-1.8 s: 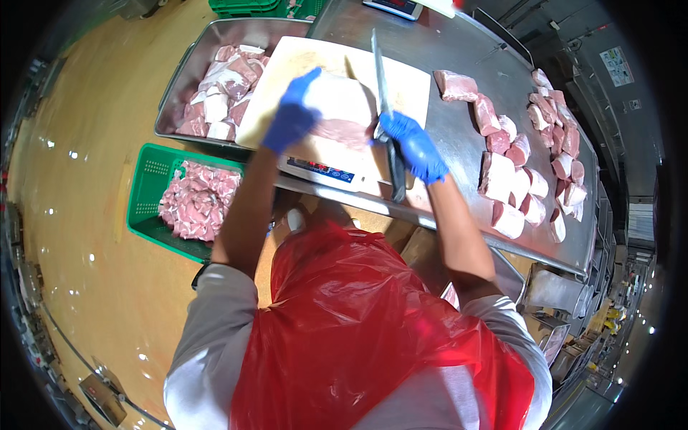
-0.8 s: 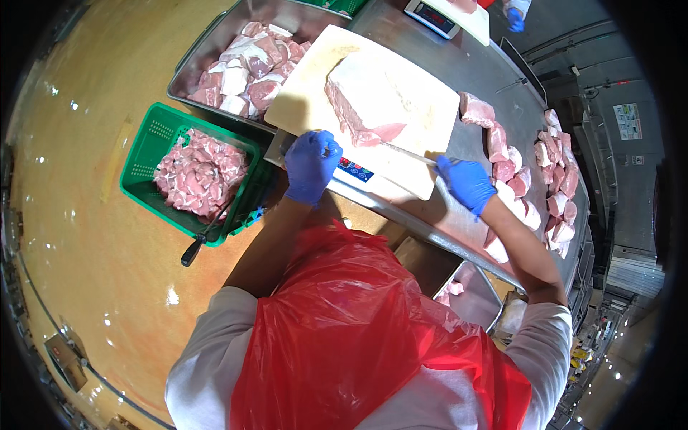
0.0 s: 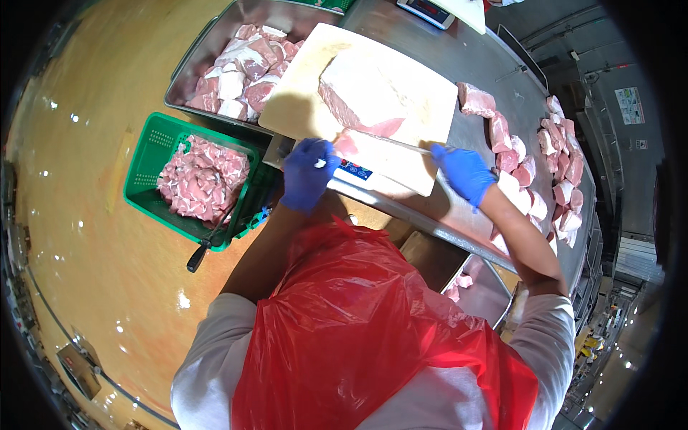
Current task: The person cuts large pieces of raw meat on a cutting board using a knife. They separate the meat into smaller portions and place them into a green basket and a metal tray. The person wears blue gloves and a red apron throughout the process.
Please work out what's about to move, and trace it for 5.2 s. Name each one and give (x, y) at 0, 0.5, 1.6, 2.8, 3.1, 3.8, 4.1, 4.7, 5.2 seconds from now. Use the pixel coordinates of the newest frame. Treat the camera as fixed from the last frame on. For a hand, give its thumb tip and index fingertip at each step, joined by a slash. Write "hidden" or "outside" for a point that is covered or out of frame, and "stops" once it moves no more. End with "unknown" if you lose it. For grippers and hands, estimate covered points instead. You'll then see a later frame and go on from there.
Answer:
large knife with black handle: (421, 150) (425, 101) (434, 165) (392, 152) (447, 172) (382, 140) (374, 136) (393, 178) (400, 166)
large fat-capped pork piece: (361, 95) (364, 94) (375, 100) (375, 100) (375, 100) (375, 100) (371, 83) (372, 97) (372, 97)
thin pork strip: hidden hidden hidden (353, 138) (242, 134) hidden hidden hidden hidden
left hand: (332, 154)/(327, 149) (255, 121)/(246, 97) (317, 150)/(311, 146) (343, 145)/(340, 135) (228, 139)/(223, 137) (348, 75)/(354, 61) (388, 114)/(398, 104) (346, 154)/(357, 134) (189, 193)/(174, 182)
right hand: (439, 159)/(436, 152) (426, 100)/(422, 107) (447, 177)/(442, 166) (394, 162)/(398, 153) (458, 187)/(461, 181) (392, 164)/(394, 148) (383, 155)/(382, 137) (400, 195)/(401, 189) (407, 182)/(409, 177)

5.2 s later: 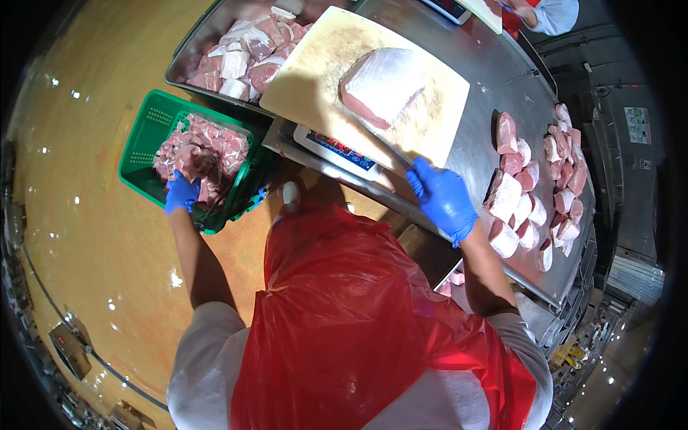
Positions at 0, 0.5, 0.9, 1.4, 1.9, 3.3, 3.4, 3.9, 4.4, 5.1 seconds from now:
large knife with black handle: (406, 160) (381, 115) (398, 122) (444, 170) (430, 127) (400, 114) (384, 103) (447, 162) (403, 132) (470, 147)
large fat-capped pork piece: (382, 87) (394, 80) (402, 90) (402, 90) (402, 90) (387, 84) (386, 82) (390, 89) stops
left hand: (187, 171)/(171, 158) (391, 92)/(407, 79) (334, 66)/(331, 54) (327, 134)/(327, 123) (340, 90)/(343, 82) (379, 121)/(368, 131) (381, 120)/(368, 133) (345, 132)/(339, 142) (328, 132)/(318, 142) (250, 88)/(246, 87)
right hand: (412, 178)/(415, 173) (382, 125)/(387, 116) (403, 138)/(409, 138) (453, 182)/(458, 174) (429, 147)/(433, 148) (406, 132)/(412, 130) (390, 121)/(397, 119) (459, 173)/(463, 165) (411, 144)/(418, 140) (461, 160)/(457, 163)

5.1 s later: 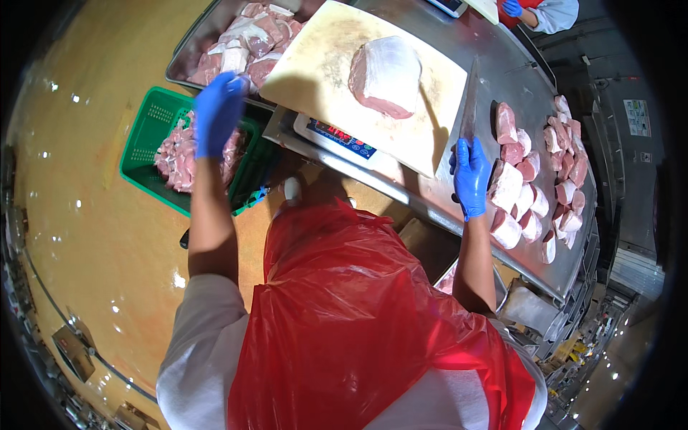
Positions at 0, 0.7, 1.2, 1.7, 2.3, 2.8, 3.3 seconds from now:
large knife with black handle: (468, 129) (483, 152) (461, 138) (361, 74) (411, 126) (368, 120) (357, 85)
large fat-capped pork piece: (385, 76) (385, 76) (369, 71) (370, 64) (362, 67) (366, 69) (365, 62)
left hand: (243, 82)/(240, 82) (356, 14)/(370, 6) (349, 91)/(372, 79) (336, 88)/(334, 79) (348, 90)/(342, 81) (345, 96)/(338, 99) (328, 81)/(319, 75)
right hand: (460, 142)/(455, 146) (475, 164)/(469, 167) (457, 153)/(457, 156) (355, 83)/(365, 90) (410, 146)/(417, 147) (373, 137)/(378, 132) (359, 102)/(370, 102)

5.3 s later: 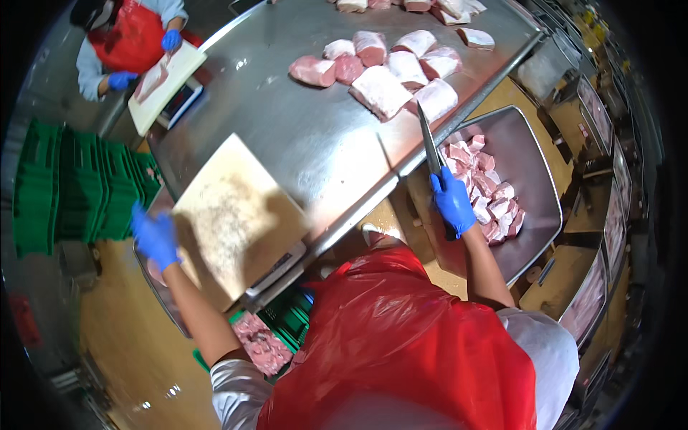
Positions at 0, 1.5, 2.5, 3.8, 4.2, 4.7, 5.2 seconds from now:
large knife with black handle: (433, 161) (443, 152) (242, 252) (270, 174) (245, 227) (218, 259) (299, 206)
large fat-capped pork piece: (381, 91) (227, 178) (217, 229) (218, 231) (219, 242) (221, 233) (223, 241)
left hand: (176, 213)/(155, 202) (232, 183)/(205, 157) (241, 269)/(236, 270) (222, 327)/(210, 327) (202, 242)/(193, 226) (244, 264)/(244, 271) (247, 290)/(248, 293)
right hand: (431, 180)/(436, 180) (443, 163)/(444, 162) (260, 251)/(257, 245) (278, 188)/(286, 188) (248, 235)/(250, 240) (234, 263)/(236, 252) (310, 202)/(308, 195)

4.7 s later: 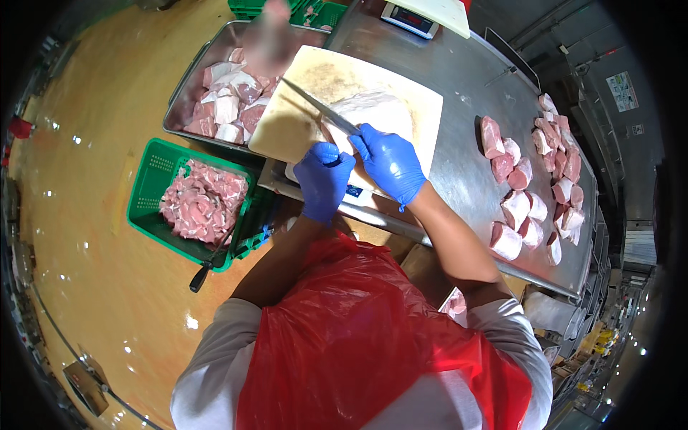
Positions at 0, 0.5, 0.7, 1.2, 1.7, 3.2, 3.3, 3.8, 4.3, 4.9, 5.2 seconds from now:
large knife with black handle: (346, 126) (426, 183) (399, 161) (363, 166) (403, 178) (382, 195) (400, 215) (430, 106) (405, 165) (373, 162) (429, 184)
large fat-capped pork piece: (371, 118) (365, 123) (365, 123) (365, 123) (362, 122) (367, 123) (367, 123) (377, 117) (352, 117) stops
thin pork slice: hidden (325, 157) (321, 158) (329, 155) (334, 139) (302, 151) (254, 167) hidden hidden hidden hidden
small pork trimming: hidden hidden hidden hidden hidden hidden hidden hidden hidden (341, 163) (281, 163)
left hand: (346, 154)/(339, 157) (310, 168)/(305, 170) (304, 167)/(301, 169) (322, 157)/(311, 144) (338, 132)/(325, 127) (306, 158)/(294, 145) (256, 172)/(245, 160) (361, 147)/(338, 105) (316, 118)/(310, 101) (341, 164)/(336, 159) (274, 171)/(267, 167)
right hand: (355, 146)/(364, 143) (436, 191)/(441, 186) (407, 178)/(412, 176) (372, 184)/(378, 180) (402, 199)/(412, 198) (391, 214)/(396, 204) (409, 228)/(415, 221) (424, 109)/(415, 112) (401, 179)/(398, 186) (387, 178)/(391, 170) (443, 195)/(448, 191)

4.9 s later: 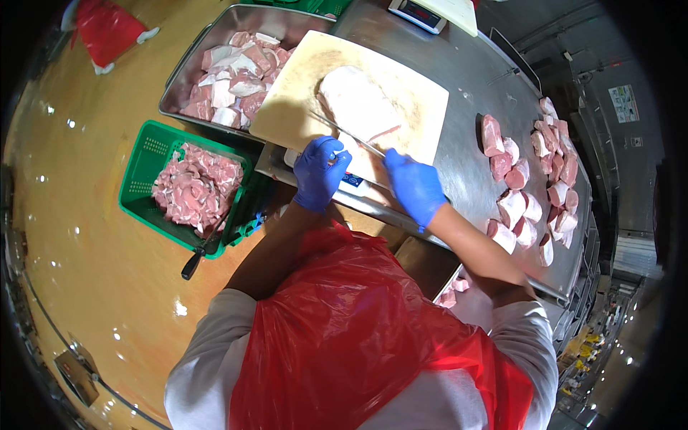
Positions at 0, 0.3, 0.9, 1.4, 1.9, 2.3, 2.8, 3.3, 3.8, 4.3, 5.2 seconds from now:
large knife with black handle: (376, 152) (431, 177) (404, 120) (368, 114) (413, 154) (404, 126) (376, 129) (420, 143) (386, 150) (363, 126) (388, 144)
small pork trimming: (344, 150) (282, 148) hidden hidden hidden hidden hidden hidden hidden hidden hidden
small pork trimming: hidden hidden hidden hidden hidden hidden (348, 136) (339, 135) (330, 134) hidden hidden
left hand: (344, 152)/(339, 147) (273, 156)/(267, 151) (352, 106)/(340, 70) (346, 130)/(335, 132) (305, 153)/(302, 151) (356, 139)/(354, 133) (346, 150)/(345, 143) (334, 152)/(331, 148) (323, 147)/(320, 144) (218, 169)/(210, 154) (330, 104)/(322, 90)
right hand: (390, 169)/(394, 161) (444, 190)/(449, 185) (395, 122)/(384, 128) (371, 128)/(375, 130) (414, 160)/(419, 154) (408, 140)/(415, 138) (383, 141)/(387, 132) (426, 156)/(429, 149) (394, 162)/(397, 152) (366, 144)/(372, 145) (388, 163)/(397, 160)

